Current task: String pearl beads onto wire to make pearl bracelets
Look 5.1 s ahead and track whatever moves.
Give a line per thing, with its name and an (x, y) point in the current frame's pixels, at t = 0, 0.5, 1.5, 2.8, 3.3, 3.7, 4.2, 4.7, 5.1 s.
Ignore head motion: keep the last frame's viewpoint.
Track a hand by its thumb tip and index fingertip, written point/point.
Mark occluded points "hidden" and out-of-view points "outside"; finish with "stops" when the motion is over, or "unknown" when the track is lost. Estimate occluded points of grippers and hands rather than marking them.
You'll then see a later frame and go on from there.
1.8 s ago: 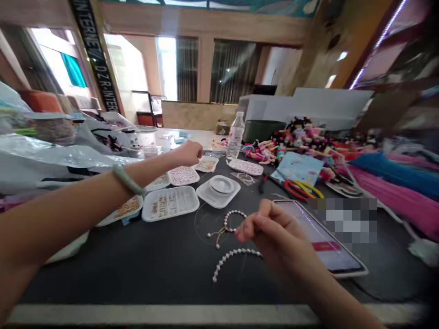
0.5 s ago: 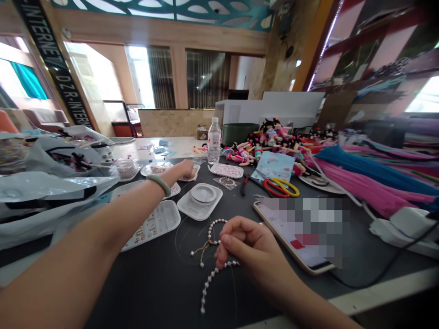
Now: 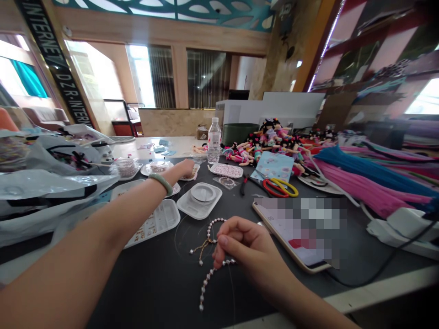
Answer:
pearl strand on thin wire: (213, 271) (210, 271) (199, 289) (200, 276) (201, 273) (197, 281) (196, 283) stops
right hand: (217, 236)/(219, 239) (215, 240)/(217, 244) (211, 258)/(209, 260) (214, 260)/(202, 262) (216, 257)/(211, 259) (218, 264)/(210, 268) (221, 268)/(211, 275) stops

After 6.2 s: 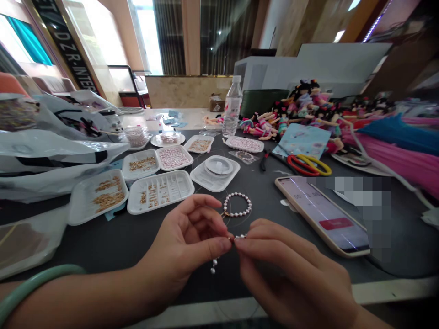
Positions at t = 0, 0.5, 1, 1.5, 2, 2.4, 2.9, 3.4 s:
pearl strand on thin wire: (226, 242) (231, 239) (228, 239) (226, 241) (226, 242) (226, 242) (224, 244) (220, 255)
small gold bead: (230, 238) (231, 239) (230, 241) (227, 244) (228, 247) (229, 248) (230, 245) hidden
left hand: (234, 244)/(220, 207) (236, 248)/(223, 217) (235, 251)/(224, 218) (234, 250)/(221, 221) (230, 252)/(224, 232) (231, 254)/(225, 232) (233, 253)/(226, 230) (235, 244)/(222, 235)
right hand: (249, 248)/(236, 254) (248, 249)/(235, 253) (248, 248)/(235, 257) (252, 250)/(239, 256) (251, 249)/(237, 255) (251, 248)/(236, 255) (245, 245)/(232, 254) (244, 240)/(235, 243)

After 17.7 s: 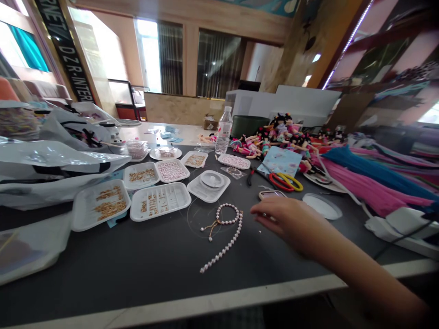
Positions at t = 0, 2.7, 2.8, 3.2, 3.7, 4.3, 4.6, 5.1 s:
pearl strand on thin wire: (228, 247) (224, 238) (224, 239) (210, 256) (215, 249) (219, 243) stops
right hand: (260, 216)/(252, 217) (172, 277)/(172, 288) (173, 278)/(173, 288) outside/(94, 297) (132, 314)/(115, 325) (181, 281)/(164, 277) (182, 283)/(165, 281) (184, 278)/(167, 280)

